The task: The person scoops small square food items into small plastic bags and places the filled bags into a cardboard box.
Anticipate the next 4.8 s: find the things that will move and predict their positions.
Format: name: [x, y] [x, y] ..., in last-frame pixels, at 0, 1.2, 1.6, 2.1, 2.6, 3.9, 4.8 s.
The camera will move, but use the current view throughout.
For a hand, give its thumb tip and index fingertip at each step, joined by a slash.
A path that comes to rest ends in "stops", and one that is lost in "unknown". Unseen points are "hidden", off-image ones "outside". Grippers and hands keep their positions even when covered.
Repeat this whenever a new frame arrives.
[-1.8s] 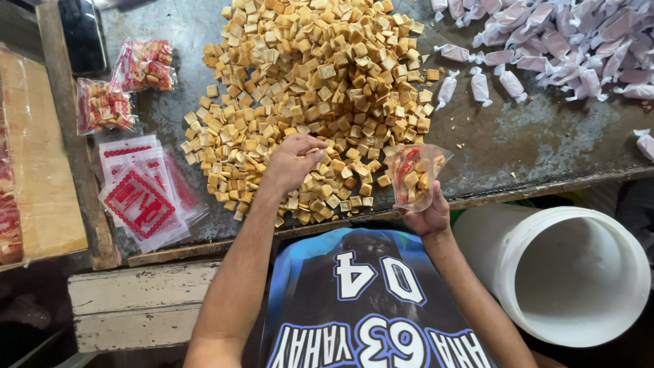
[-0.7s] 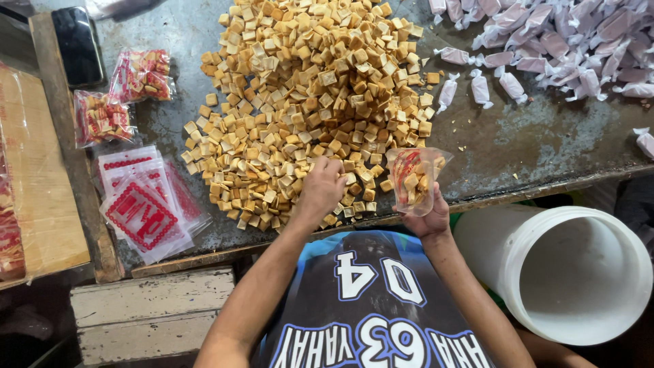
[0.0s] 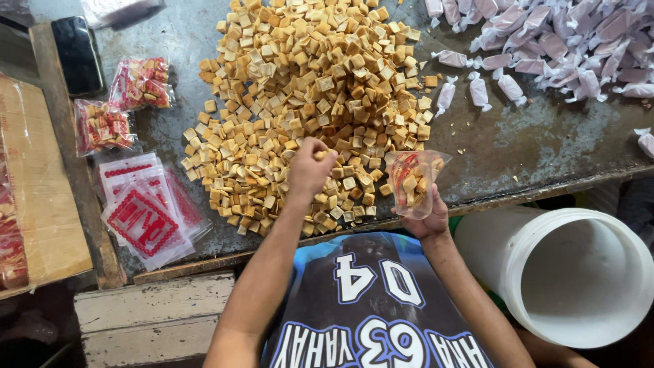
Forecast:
clear red-printed bag of crackers: [414, 182] [413, 180] [405, 176] [392, 168] [395, 168] [415, 165] [403, 167]
handful of square crackers: [322, 155] [311, 176] [324, 176] [340, 175] [328, 180] hidden hidden
left hand: [336, 156]/[329, 151] [305, 156]/[319, 158] [351, 181]/[352, 174] [348, 180]/[347, 174] [328, 172]/[331, 166] [339, 169]/[338, 168] [334, 174]/[333, 171]
right hand: [435, 185]/[411, 170] [433, 182]/[410, 169] [423, 180]/[409, 156] [413, 183]/[406, 163] [420, 183]/[407, 164] [436, 176]/[415, 158] [420, 178]/[407, 158]

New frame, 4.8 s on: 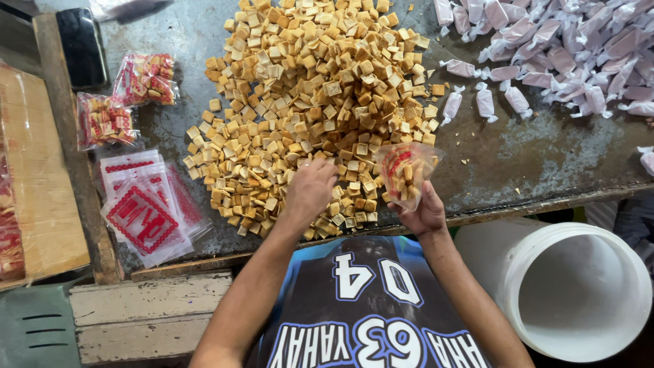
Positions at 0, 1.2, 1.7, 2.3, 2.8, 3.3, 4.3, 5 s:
clear red-printed bag of crackers: [407, 174] [419, 174] [423, 175] [432, 179] [436, 189] [437, 186] [383, 183] [335, 191]
handful of square crackers: hidden [326, 169] hidden hidden [362, 175] hidden hidden hidden
left hand: [337, 178]/[336, 175] [329, 158]/[335, 155] [364, 184]/[364, 175] [380, 176]/[379, 167] [363, 164]/[370, 156] [384, 193]/[382, 184] [364, 202]/[377, 172] [315, 204]/[328, 170]
right hand: [424, 186]/[411, 165] [437, 185]/[419, 166] [441, 186]/[421, 167] [449, 191]/[429, 174] [459, 197]/[435, 179] [459, 204]/[450, 179] [386, 200]/[377, 178] [354, 198]/[338, 171]

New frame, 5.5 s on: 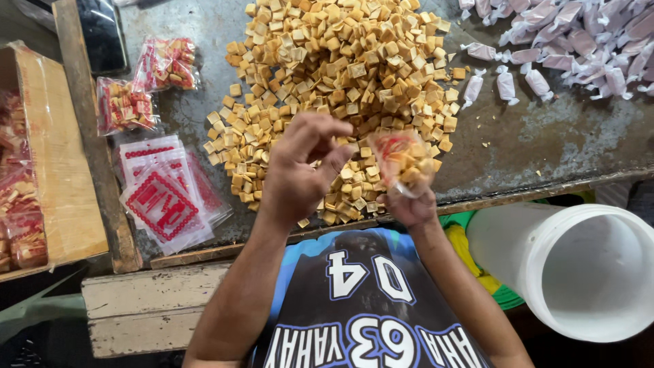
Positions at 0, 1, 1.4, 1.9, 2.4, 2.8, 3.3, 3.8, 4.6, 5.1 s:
clear red-printed bag of crackers: [405, 163] [448, 156] [455, 162] [456, 164] [460, 165] [467, 171] [472, 175] [454, 176] [410, 174] [371, 174]
handful of square crackers: hidden hidden [374, 170] [381, 175] [388, 179] [393, 182] [408, 173] [431, 158] hidden hidden
left hand: [350, 150]/[353, 132] [398, 197]/[389, 188] [377, 168]/[375, 159] [392, 183]/[392, 178] [418, 179]/[414, 176] [411, 186]/[401, 183] [426, 173]/[419, 165] [449, 167]/[448, 148] [399, 189]/[396, 186] [343, 156]/[357, 151]
right hand: [427, 184]/[407, 171] [470, 172]/[450, 159] [476, 176]/[455, 164] [478, 179]/[452, 165] [479, 181]/[456, 167] [487, 186]/[467, 172] [492, 189]/[469, 176] [477, 184]/[452, 169] [422, 179]/[398, 156] [387, 179]/[365, 165]

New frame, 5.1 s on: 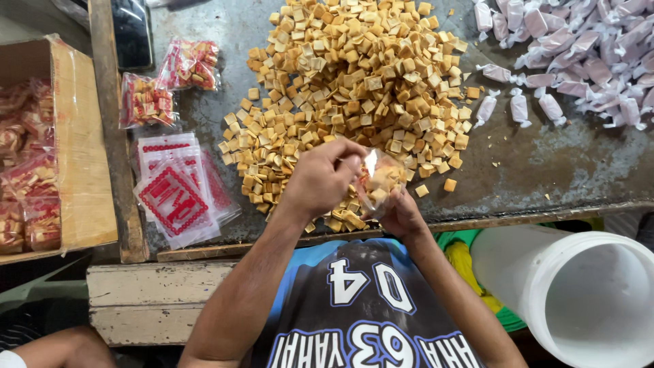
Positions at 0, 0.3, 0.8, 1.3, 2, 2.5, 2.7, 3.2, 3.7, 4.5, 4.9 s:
clear red-printed bag of crackers: [380, 182] [374, 180] [399, 209] [408, 171] [420, 181] [428, 191] [411, 191] [365, 195] [337, 185] [323, 180] [342, 174]
left hand: [354, 163]/[368, 159] [359, 153]/[371, 149] [379, 213]/[403, 151] [396, 158]/[401, 166] [406, 169]/[408, 169] [436, 176]/[422, 176] [416, 162]/[408, 172] [363, 172]/[362, 170] [328, 173]/[324, 176] [312, 166]/[309, 181] [319, 164]/[319, 180]
right hand: [395, 188]/[374, 173] [391, 183]/[365, 172] [405, 170]/[380, 186] [423, 186]/[412, 142] [428, 193]/[424, 176] [413, 201]/[416, 193] [413, 196]/[408, 187] [374, 174]/[371, 196] [347, 168]/[345, 175] [347, 159]/[341, 169] [368, 161]/[372, 158]

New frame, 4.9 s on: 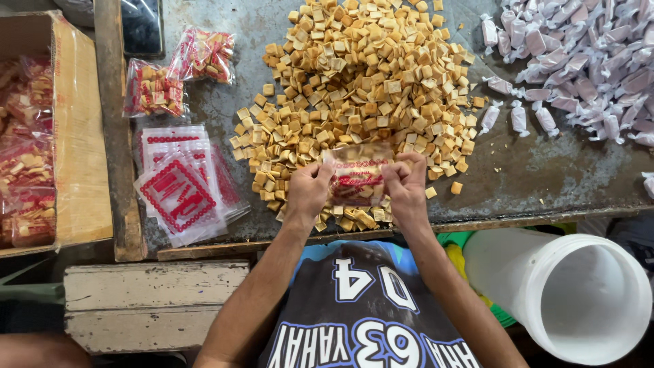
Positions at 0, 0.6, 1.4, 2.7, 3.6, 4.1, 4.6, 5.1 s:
clear red-printed bag of crackers: [358, 177] [365, 178] [371, 200] [196, 12] [204, 16] stops
empty clear red-printed bag: [177, 195] [177, 195] [177, 195] [177, 195] [175, 194] [181, 185] [212, 160] [213, 166]
empty clear red-printed bag: hidden hidden hidden hidden hidden [187, 192] [155, 163] [172, 164]
left hand: [336, 166]/[336, 182] [343, 166]/[345, 182] [355, 178]/[356, 181] [170, 8]/[168, 26] [186, 172]/[170, 154] [152, 160]/[151, 157] [193, 141]/[198, 140] [187, 164]/[191, 161]
right hand: [384, 165]/[388, 163] [397, 175]/[383, 169] [380, 174]/[377, 180] [328, 227]/[328, 230] [317, 192]/[316, 190] [340, 202]/[337, 201] [360, 200]/[354, 195] [351, 197]/[342, 194]

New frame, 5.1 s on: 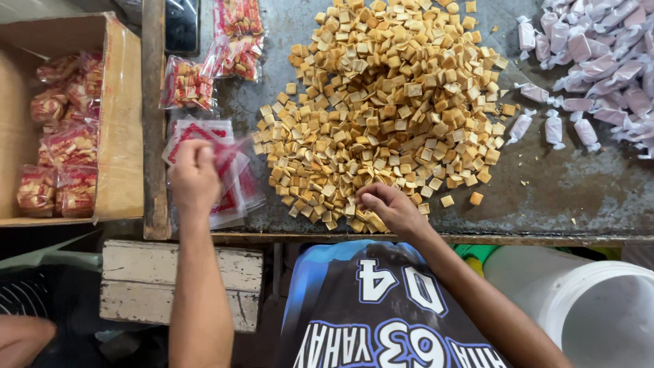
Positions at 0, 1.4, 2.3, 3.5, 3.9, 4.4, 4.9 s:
empty clear red-printed bag: [231, 155] [326, 188] [374, 166] [452, 173] [444, 176] [437, 182] [445, 176]
left hand: [210, 153]/[214, 150] [342, 189]/[346, 187] [358, 187]/[367, 165] [340, 158]/[341, 146] [340, 172]/[340, 176] [356, 206]/[353, 189] [343, 176]/[343, 173]
right hand: [364, 196]/[356, 192] [351, 186]/[353, 186] [390, 194]/[393, 188] [468, 186]/[461, 184] [459, 193]/[452, 190] [455, 196]/[446, 194] [460, 189]/[452, 189]

